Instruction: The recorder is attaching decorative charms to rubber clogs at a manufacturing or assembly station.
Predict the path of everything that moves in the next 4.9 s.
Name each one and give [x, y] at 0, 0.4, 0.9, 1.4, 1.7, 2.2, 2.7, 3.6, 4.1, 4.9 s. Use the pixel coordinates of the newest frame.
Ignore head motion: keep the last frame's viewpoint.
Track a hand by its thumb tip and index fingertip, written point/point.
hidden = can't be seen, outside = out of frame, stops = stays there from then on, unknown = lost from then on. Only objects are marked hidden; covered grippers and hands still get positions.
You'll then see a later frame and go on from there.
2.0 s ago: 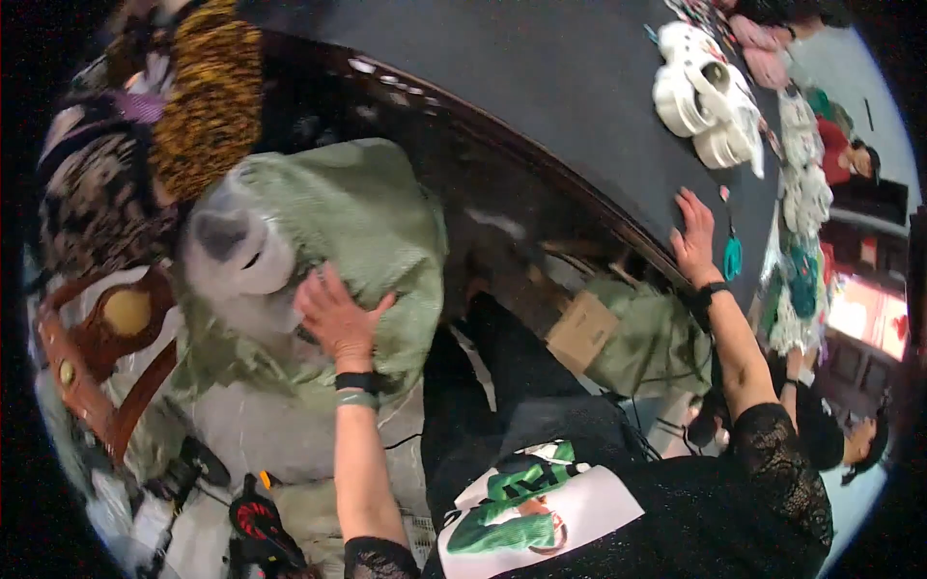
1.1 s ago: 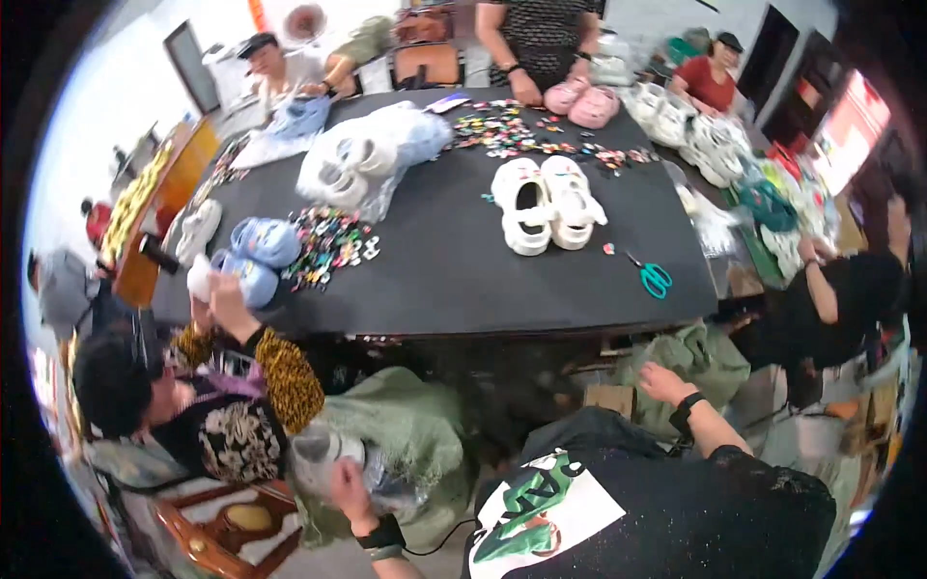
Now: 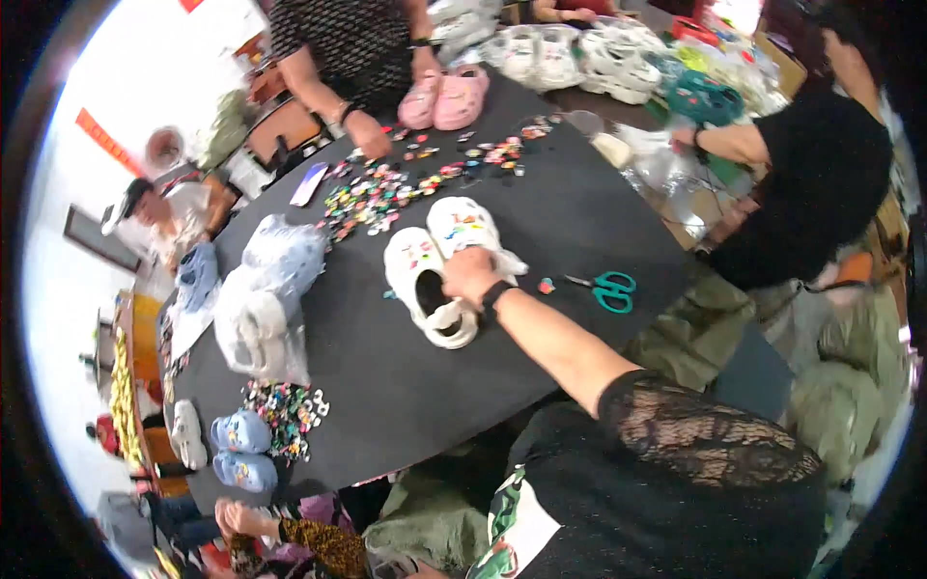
pair of white platform clogs: [449, 269] [463, 274] [585, 188] [574, 191] stops
white clog with red charms: hidden hidden hidden hidden outside [432, 573] [367, 448] [409, 379] [394, 380] [434, 365]
white clog with green and blue charms: hidden hidden hidden hidden hidden [437, 527] [370, 378] [430, 320] [422, 329] [441, 301]
clear plastic bag: [403, 571] [403, 575] [404, 575] [405, 577] outside [428, 546] [361, 413] [423, 354] [409, 363] [430, 350]
left hand: [412, 543]/[398, 545] [411, 566]/[408, 566] [411, 563]/[409, 559] [416, 563]/[405, 568] outside outside [371, 477]/[362, 497] [438, 398]/[429, 389] [482, 443]/[442, 410] [452, 388]/[422, 378]
right hand: [448, 287]/[458, 279] [475, 266]/[486, 259] [586, 186]/[597, 184] [577, 230]/[576, 215] [547, 277]/[549, 273] [462, 398]/[463, 388] [421, 361]/[402, 374] [538, 348]/[535, 344] [492, 406]/[489, 405] [465, 330]/[458, 334]

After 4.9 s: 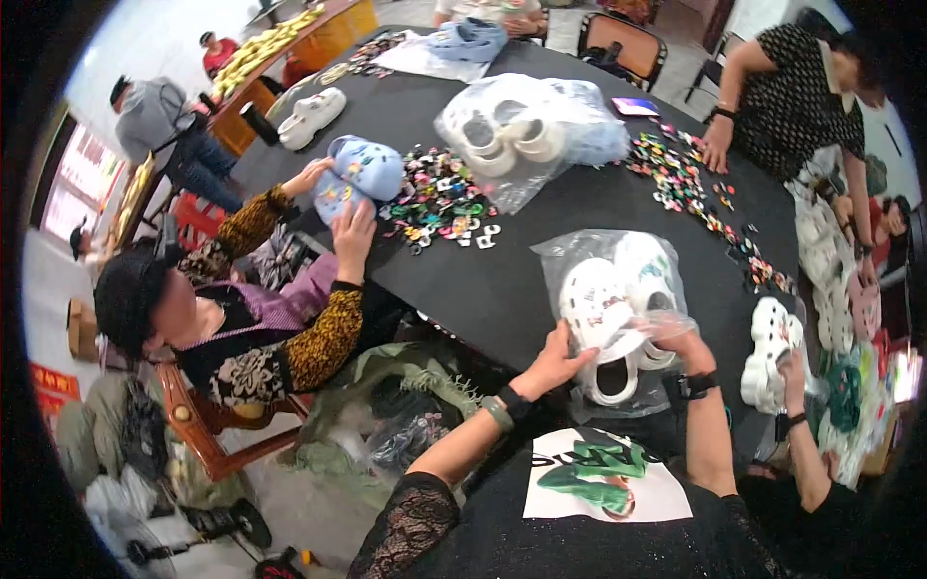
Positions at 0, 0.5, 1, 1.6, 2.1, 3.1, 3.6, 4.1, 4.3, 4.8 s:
white clog with red charms: [598, 321] [598, 314] [575, 368] [604, 395] [622, 386] [589, 311] stops
white clog with green and blue charms: [652, 292] [646, 277] [597, 292] [624, 322] [648, 317] [642, 289] [640, 287] [640, 286] [639, 285] [644, 291]
clear plastic bag: [614, 311] [609, 310] [582, 305] [601, 324] [492, 300] [522, 301] [503, 294] [507, 298] [501, 296] [510, 304]
left hand: [593, 351]/[577, 318] [593, 350]/[562, 315] [526, 328]/[546, 323] [552, 300]/[561, 282] [485, 301]/[482, 272] [539, 322]/[552, 315] [522, 312]/[528, 291] stops
right hand: [641, 327]/[631, 323] [634, 316]/[633, 313] [613, 363]/[596, 336] [623, 368]/[626, 364] [647, 358]/[649, 352] [609, 303]/[617, 298] [608, 304]/[615, 296] [604, 306]/[616, 296] [601, 304]/[614, 296] [604, 327]/[606, 317]

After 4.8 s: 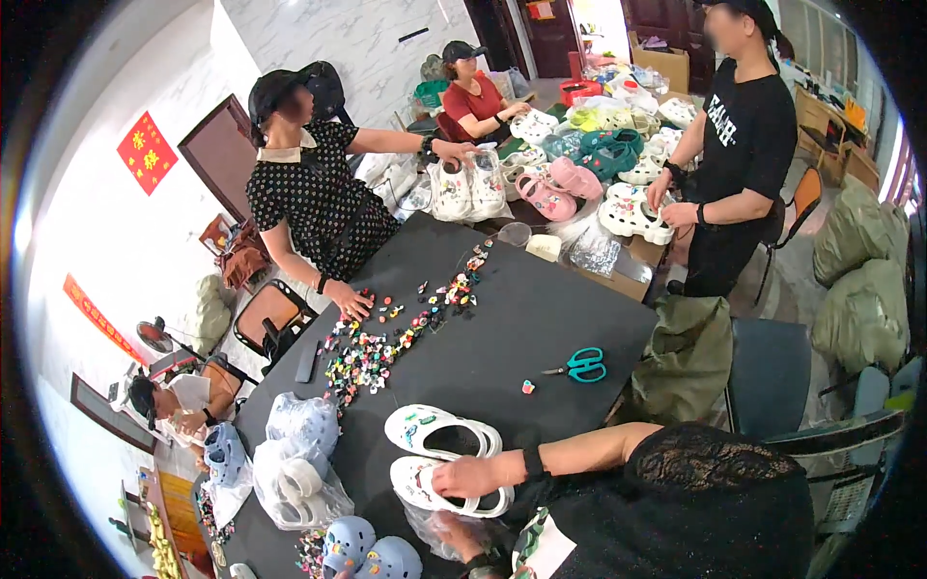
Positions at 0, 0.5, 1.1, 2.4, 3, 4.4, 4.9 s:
clear plastic bag: [440, 531] [460, 559] [428, 568] [455, 544] [473, 537] [455, 551] [449, 545]
left hand: [457, 519]/[435, 515] [429, 558]/[410, 546] outside/[401, 566] [428, 570]/[450, 569] [486, 537]/[470, 524] [495, 551]/[482, 536] [485, 548]/[469, 530]
right hand: [447, 497]/[441, 492] [446, 565]/[439, 565] outside/[409, 576] [499, 522]/[483, 510] [499, 534]/[457, 529] [486, 545]/[469, 540] [477, 530]/[463, 527]

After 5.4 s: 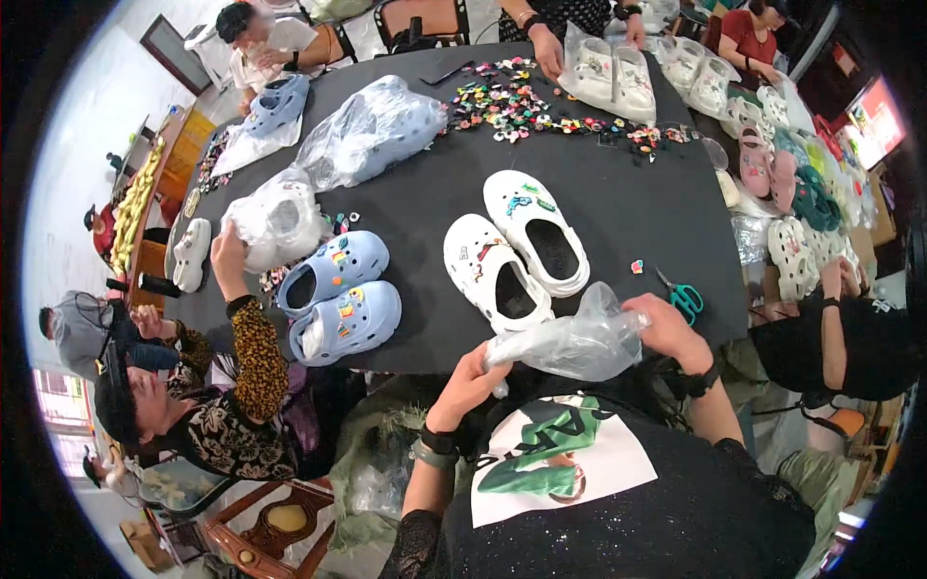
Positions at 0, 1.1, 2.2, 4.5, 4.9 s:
white clog with red charms: [494, 272] [494, 272] [494, 272] [474, 294] [469, 298]
clear plastic bag: [577, 342] [600, 321] [509, 288] hidden hidden
left hand: [509, 364]/[514, 348] [579, 372]/[572, 326] [482, 249]/[489, 231] [465, 323]/[471, 286] [471, 339]/[455, 304]
right hand: [639, 321]/[628, 304] [598, 316]/[593, 297] [495, 322]/[496, 310] [501, 278]/[500, 270] [476, 280]/[477, 271]

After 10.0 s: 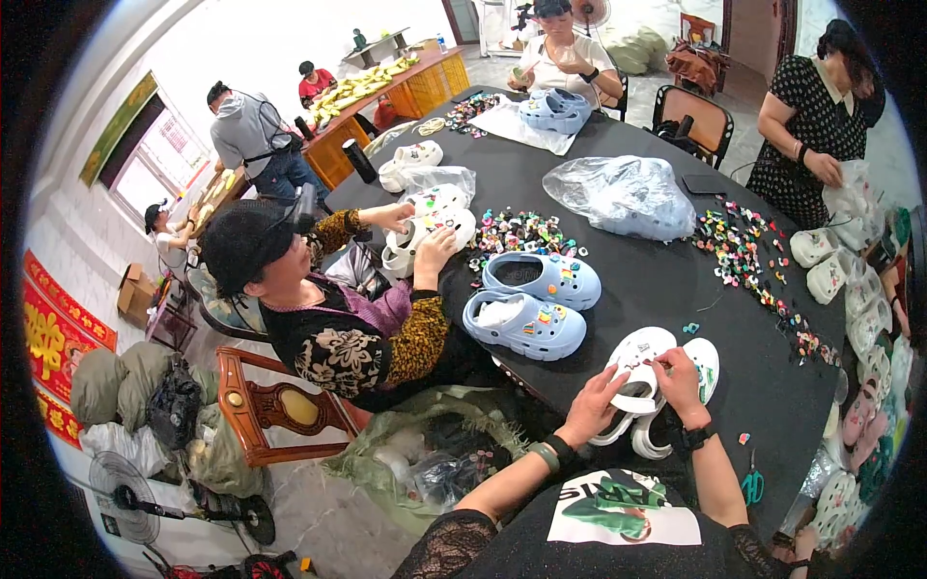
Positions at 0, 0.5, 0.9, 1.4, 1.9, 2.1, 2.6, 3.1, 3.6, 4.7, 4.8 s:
white clog with red charms: [634, 375] [635, 374] [635, 376] [635, 379] [634, 370] [623, 375] [644, 389] stops
small red and white charm: [743, 439] [743, 439] [743, 439] [743, 439] [743, 439] [743, 439] [743, 439] [743, 439] [743, 439] [739, 410] [716, 385]
left hand: [613, 404]/[628, 373] [614, 404]/[627, 372] [613, 403]/[626, 372] [613, 406]/[626, 376] [607, 397]/[616, 368] [605, 400]/[602, 374] [634, 405]/[625, 400] [640, 404]/[631, 364] [653, 413]/[635, 366] stops
right hand: [656, 365]/[659, 361] [654, 363]/[657, 360] [653, 364]/[657, 362] [652, 368]/[657, 366] [670, 357]/[670, 355] [672, 390]/[665, 389] [656, 405]/[674, 388] [664, 421]/[666, 425] [659, 394]/[659, 383] [733, 417]/[734, 414] [713, 395]/[711, 389]

